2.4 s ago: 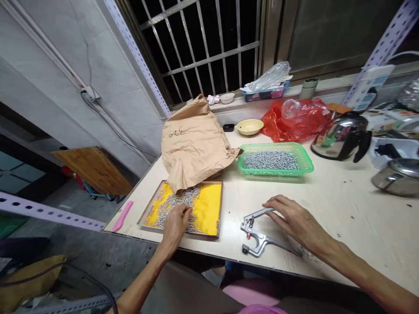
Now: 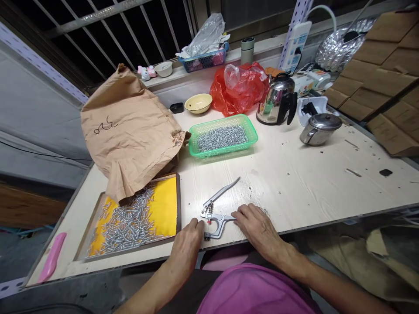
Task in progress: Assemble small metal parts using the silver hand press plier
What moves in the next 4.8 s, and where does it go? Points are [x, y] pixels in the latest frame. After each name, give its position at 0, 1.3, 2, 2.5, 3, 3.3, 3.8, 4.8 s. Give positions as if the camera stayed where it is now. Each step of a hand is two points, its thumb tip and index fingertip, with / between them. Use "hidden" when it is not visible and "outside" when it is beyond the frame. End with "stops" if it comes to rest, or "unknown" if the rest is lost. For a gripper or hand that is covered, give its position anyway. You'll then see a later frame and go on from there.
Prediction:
left hand: [194, 234]/[202, 232] [209, 223]/[207, 231] [209, 230]/[206, 238] [209, 233]/[206, 241] [205, 233]/[205, 237] [204, 230]/[204, 235] [205, 229]/[205, 234] [214, 231]/[208, 241]
right hand: [239, 219]/[234, 219] [239, 220]/[234, 218] [240, 222]/[235, 222] [241, 222]/[237, 224] [246, 227]/[238, 227] [245, 226]/[238, 227] [243, 226]/[238, 228] [241, 228]/[238, 227]

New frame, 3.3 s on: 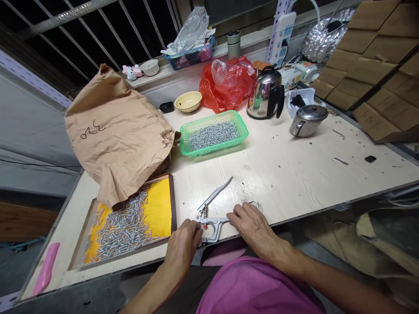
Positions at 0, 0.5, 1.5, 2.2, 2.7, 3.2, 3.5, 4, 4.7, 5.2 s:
silver hand press plier: [214, 219] [214, 219] [214, 219] [214, 219] [213, 218] [217, 214] [219, 211] [226, 212] [225, 212] [214, 216]
left hand: [199, 228]/[200, 234] [200, 228]/[201, 233] [209, 229]/[204, 240] [208, 230]/[204, 239] [208, 228]/[204, 238] [218, 229]/[218, 216] [223, 219]/[227, 201] [231, 221]/[234, 205] [231, 221]/[232, 203] [243, 238]/[248, 226]
right hand: [240, 221]/[233, 223] [238, 222]/[233, 224] [235, 223]/[232, 223] [232, 230]/[219, 189] [230, 225]/[225, 197] [230, 222]/[227, 204] [233, 223]/[226, 202] [240, 221]/[234, 209] [239, 222]/[232, 205] [232, 187]/[235, 190]

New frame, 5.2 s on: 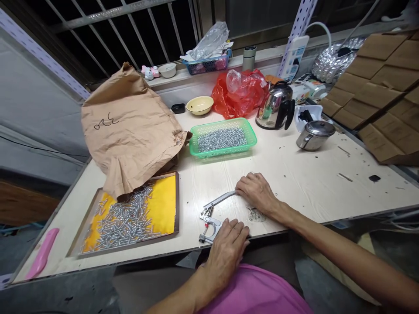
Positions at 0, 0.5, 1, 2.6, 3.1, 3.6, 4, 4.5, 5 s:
left hand: [246, 242]/[253, 231] [242, 276]/[250, 267] [156, 247]/[160, 236] unknown
right hand: [238, 191]/[241, 194] [206, 235]/[208, 235] [198, 233]/[198, 237] [258, 189]/[251, 190] [238, 182]/[239, 187] [238, 181]/[235, 185] [227, 142]/[224, 135] [240, 234]/[240, 233] [237, 216]/[237, 218]

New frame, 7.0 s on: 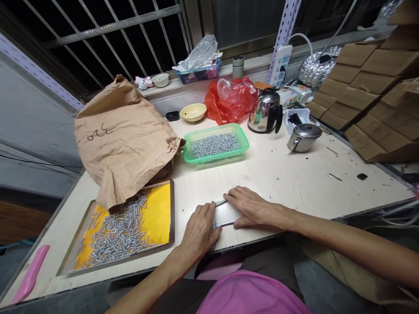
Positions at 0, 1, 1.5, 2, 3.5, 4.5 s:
silver hand press plier: [215, 215] [214, 214] [207, 216] [206, 221] [201, 229] [211, 219]
left hand: [218, 226]/[218, 204] [225, 210]/[222, 210] [225, 222]/[227, 209] [236, 236]/[235, 220] [139, 231]/[143, 234] [199, 227]/[196, 234]
right hand: [235, 227]/[224, 201] [225, 207]/[231, 207] [226, 205]/[225, 199] [211, 203]/[211, 204] [209, 195]/[203, 190] [228, 217]/[229, 222]

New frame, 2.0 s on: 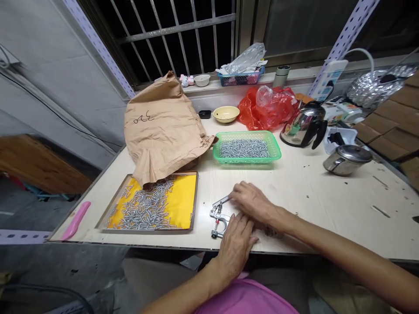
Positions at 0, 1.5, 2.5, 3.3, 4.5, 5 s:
silver hand press plier: [225, 216] [223, 222] [231, 216] [231, 215] [232, 215] [239, 209]
left hand: [255, 239]/[256, 223] [164, 208]/[165, 212] [220, 219]/[216, 225] [225, 223]/[217, 233] [226, 223]/[221, 225] [241, 219]/[245, 199]
right hand: [234, 201]/[233, 201] [236, 192]/[230, 185] [249, 219]/[248, 223] [251, 220]/[248, 223] [248, 220]/[245, 205] [258, 223]/[251, 202]

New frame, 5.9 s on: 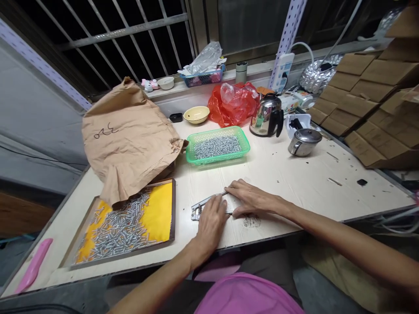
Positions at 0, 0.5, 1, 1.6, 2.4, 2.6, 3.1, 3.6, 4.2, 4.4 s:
silver hand press plier: [208, 208] [207, 219] [201, 220] [199, 223] [203, 218] [204, 216] [208, 218] stops
small metal pin: hidden hidden hidden hidden hidden [186, 218] [197, 229] [200, 232] stops
left hand: [227, 213]/[229, 203] [240, 231]/[240, 217] [154, 247]/[162, 239] [133, 220]/[141, 221] [158, 209]/[158, 212] [186, 222]/[184, 219] [203, 225]/[197, 231] [208, 229]/[197, 237] [206, 227]/[195, 241] [203, 224]/[196, 235]
right hand: [233, 214]/[228, 197] [212, 193]/[213, 192] [192, 240]/[192, 243] [205, 177]/[198, 170] [221, 218]/[219, 218] [222, 218]/[220, 220] [224, 218]/[222, 219] [223, 224]/[219, 207] [226, 220]/[222, 200] [225, 218]/[224, 203]

